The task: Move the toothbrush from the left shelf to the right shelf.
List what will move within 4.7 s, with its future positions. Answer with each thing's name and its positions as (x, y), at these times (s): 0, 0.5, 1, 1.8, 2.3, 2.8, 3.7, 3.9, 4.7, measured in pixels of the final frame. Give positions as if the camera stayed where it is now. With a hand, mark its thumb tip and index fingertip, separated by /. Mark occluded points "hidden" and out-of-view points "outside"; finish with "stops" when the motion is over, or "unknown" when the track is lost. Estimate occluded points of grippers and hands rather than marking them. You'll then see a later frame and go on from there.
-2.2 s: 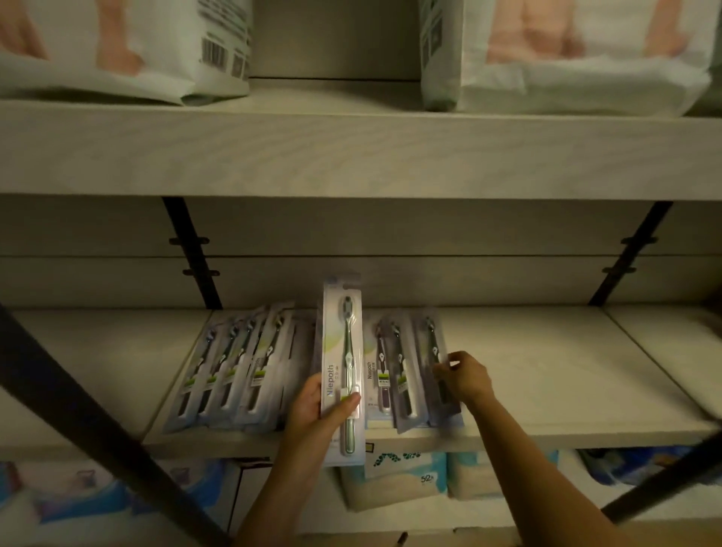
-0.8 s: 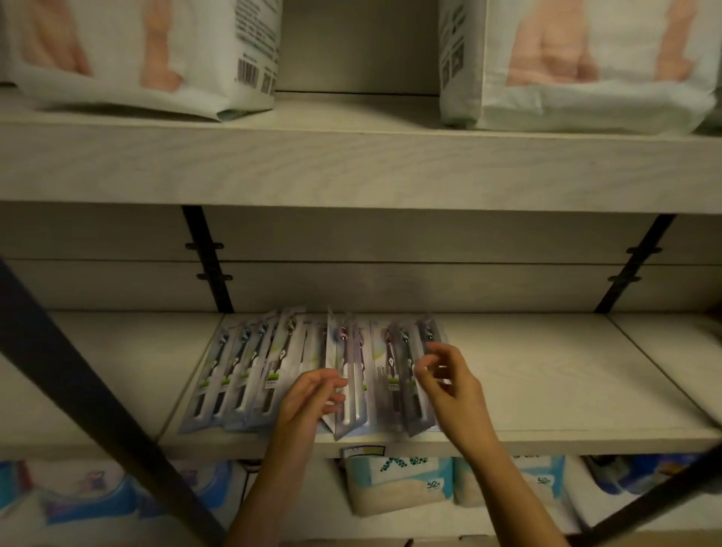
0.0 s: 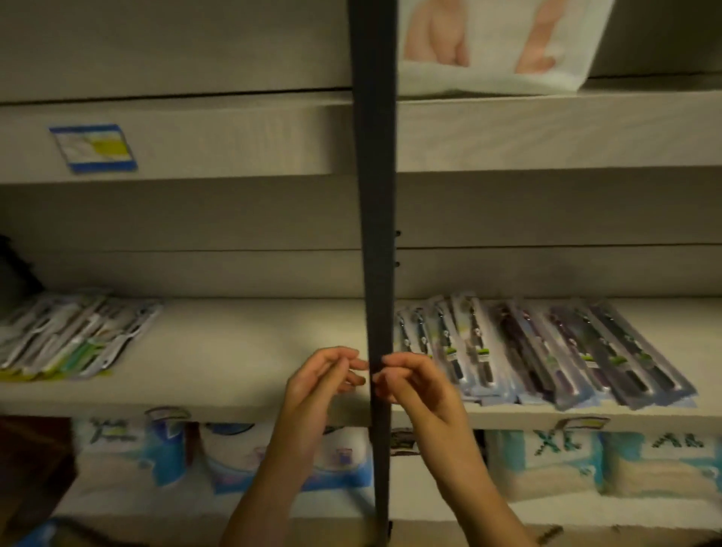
green toothbrush in lilac pack: (116, 336) (116, 336) (116, 336) (116, 336) (119, 329) (84, 315) (97, 335) (97, 334) (215, 359)
black-and-white Jing Pai toothbrush pack: (134, 336) (134, 336) (134, 336) (134, 336) (134, 336) (135, 334) (137, 331) (122, 329) (173, 348)
left hand: (344, 362)/(360, 359) (192, 360)/(204, 356) (31, 348)/(37, 345) (100, 364)/(99, 346) (109, 357)/(98, 345) (72, 363)/(47, 331) (125, 360)/(125, 351) (108, 350)/(114, 347) (153, 421)/(170, 399)
right hand: (390, 375)/(378, 365) (246, 358)/(242, 355) (73, 343)/(73, 338) (64, 345)/(56, 340) (73, 347)/(62, 345) (70, 337)/(84, 329) (76, 344)/(84, 337) (79, 342)/(86, 334) (187, 393)/(205, 366)

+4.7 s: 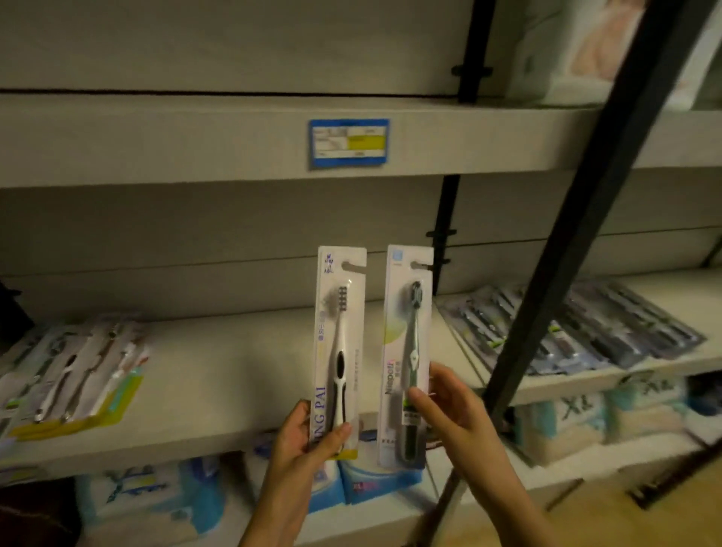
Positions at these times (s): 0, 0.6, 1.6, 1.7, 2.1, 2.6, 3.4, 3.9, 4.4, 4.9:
green toothbrush in lilac pack: (407, 356) (619, 374) (670, 309) (660, 309) (653, 310) (653, 310) (653, 310) hidden hidden hidden
black-and-white Jing Pai toothbrush pack: (340, 354) (520, 366) (620, 317) (621, 314) (623, 308) (591, 326) (416, 368) (379, 350) (377, 356) (379, 356)
left hand: (361, 428)/(345, 408) (638, 487)/(548, 416) (703, 367)/(693, 346) (699, 361)/(695, 342) (710, 352)/(693, 330) (698, 385)/(671, 361) (442, 444)/(428, 420) (306, 424)/(309, 418) (276, 382)/(284, 379) (143, 383)/(149, 377)
right hand: (411, 391)/(407, 363) (654, 416)/(625, 387) (681, 303)/(677, 302) (671, 301)/(669, 302) (707, 294)/(699, 288) (705, 356)/(707, 351) (436, 400)/(437, 377) (381, 353)/(391, 347) (376, 339)/(374, 329) (245, 346)/(239, 328)

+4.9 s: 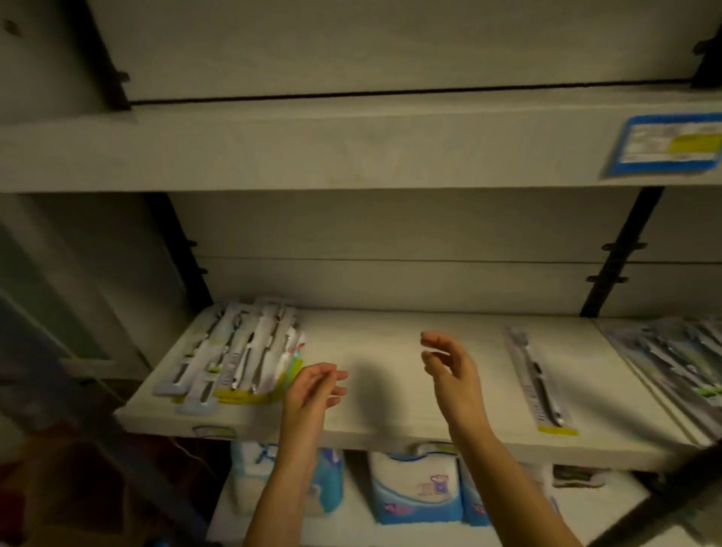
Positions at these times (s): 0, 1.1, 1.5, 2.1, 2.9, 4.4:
black-and-white Jing Pai toothbrush pack: (245, 352) (235, 336) (286, 363) (287, 365) (300, 368) (547, 373)
brown Jing Pai toothbrush pack: (267, 352) (267, 352) (267, 352) (256, 339) (260, 339) (450, 358)
left hand: (331, 374)/(337, 369) (252, 360)/(229, 347) (260, 380)/(251, 363) (262, 377)/(247, 357) (277, 369)/(256, 359) (480, 396)/(476, 378)
right hand: (426, 353)/(421, 334) (309, 365)/(300, 355) (279, 376)/(280, 369) (281, 384)/(280, 373) (292, 385)/(291, 372) (556, 380)/(556, 382)

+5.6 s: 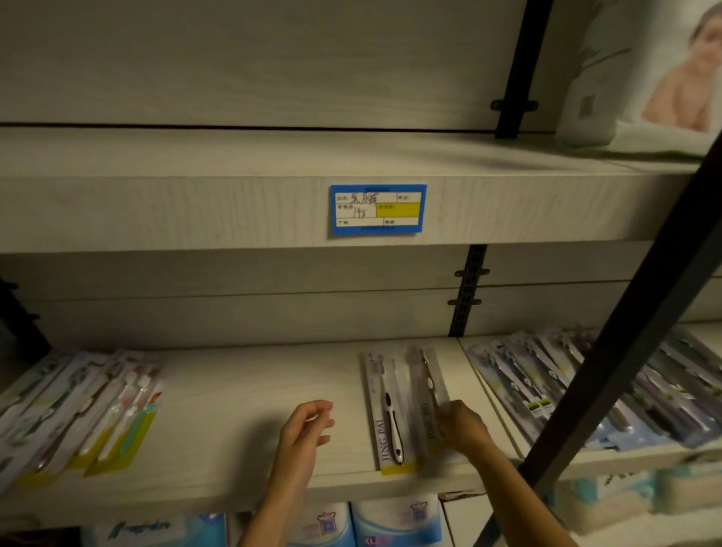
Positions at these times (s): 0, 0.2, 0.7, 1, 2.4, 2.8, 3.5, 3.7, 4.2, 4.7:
green toothbrush in lilac pack: (45, 415) (45, 415) (45, 415) (45, 415) (48, 393) (51, 407) (84, 402) (116, 401) (300, 427) (518, 459)
green toothbrush in lilac pack: (23, 397) (23, 397) (23, 397) (23, 397) (23, 397) (16, 403) (32, 395) (77, 393) (257, 413) (416, 438)
left hand: (326, 412)/(336, 409) (296, 413)/(306, 408) (163, 431)/(172, 427) (36, 452)/(35, 449) (18, 450)/(5, 408) outside outside (29, 467)/(35, 420) (245, 513)/(241, 461) outside/(437, 498)
right hand: (432, 412)/(439, 415) (435, 427)/(448, 425) (269, 422)/(258, 412) (130, 438)/(122, 429) (7, 439)/(13, 427) (12, 437)/(11, 431) (44, 434)/(48, 430) (73, 438)/(78, 432) (283, 482)/(280, 466) outside/(514, 511)

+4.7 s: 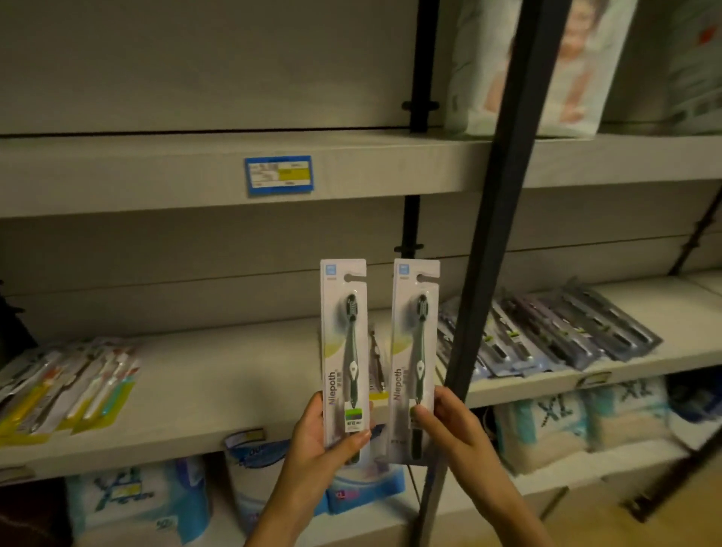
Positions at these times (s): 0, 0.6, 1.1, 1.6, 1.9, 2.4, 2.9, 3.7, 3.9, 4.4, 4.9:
green toothbrush in lilac pack: (414, 361) (646, 338) (697, 310) (714, 293) (656, 314) (673, 301) hidden hidden hidden hidden hidden
green toothbrush in lilac pack: (345, 361) (545, 339) (613, 308) (631, 307) (634, 302) (653, 298) (655, 311) (638, 321) (638, 321) (638, 321) hidden
left hand: (366, 437)/(353, 391) (597, 402)/(580, 364) (657, 358)/(644, 327) (682, 340)/(651, 316) (679, 333)/(654, 310) (693, 329)/(677, 306) (691, 332)/(673, 325) (664, 326)/(630, 324) (580, 340)/(574, 336) (445, 364)/(447, 357) (232, 368)/(236, 363)
right hand: (415, 410)/(405, 392) (663, 377)/(645, 365) (713, 340)/(695, 331) outside/(714, 307) (662, 316)/(657, 320) (678, 300)/(663, 302) (664, 312)/(660, 309) (678, 308)/(675, 300) (619, 323)/(618, 311) (500, 351)/(492, 339) (289, 358)/(285, 343)

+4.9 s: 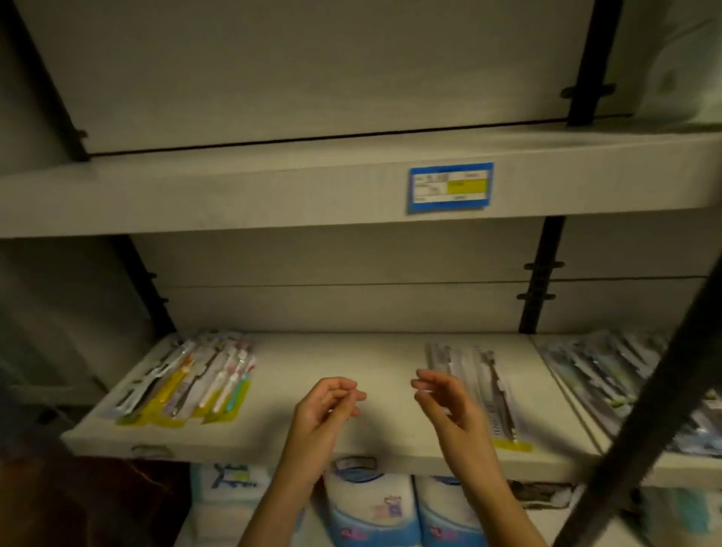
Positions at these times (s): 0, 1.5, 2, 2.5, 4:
brown Jing Pai toothbrush pack: (195, 380) (180, 364) (153, 365) (149, 371) (457, 423)
green toothbrush in lilac pack: (144, 378) (144, 378) (144, 378) (151, 365) (370, 402)
left hand: (354, 395)/(359, 391) (180, 401)/(172, 373) (148, 396)/(154, 389) (148, 391)/(137, 389) (367, 462)/(363, 431)
right hand: (416, 394)/(413, 377) (216, 395)/(206, 385) (161, 390)/(167, 385) (160, 399)/(167, 389) (457, 470)/(458, 448)

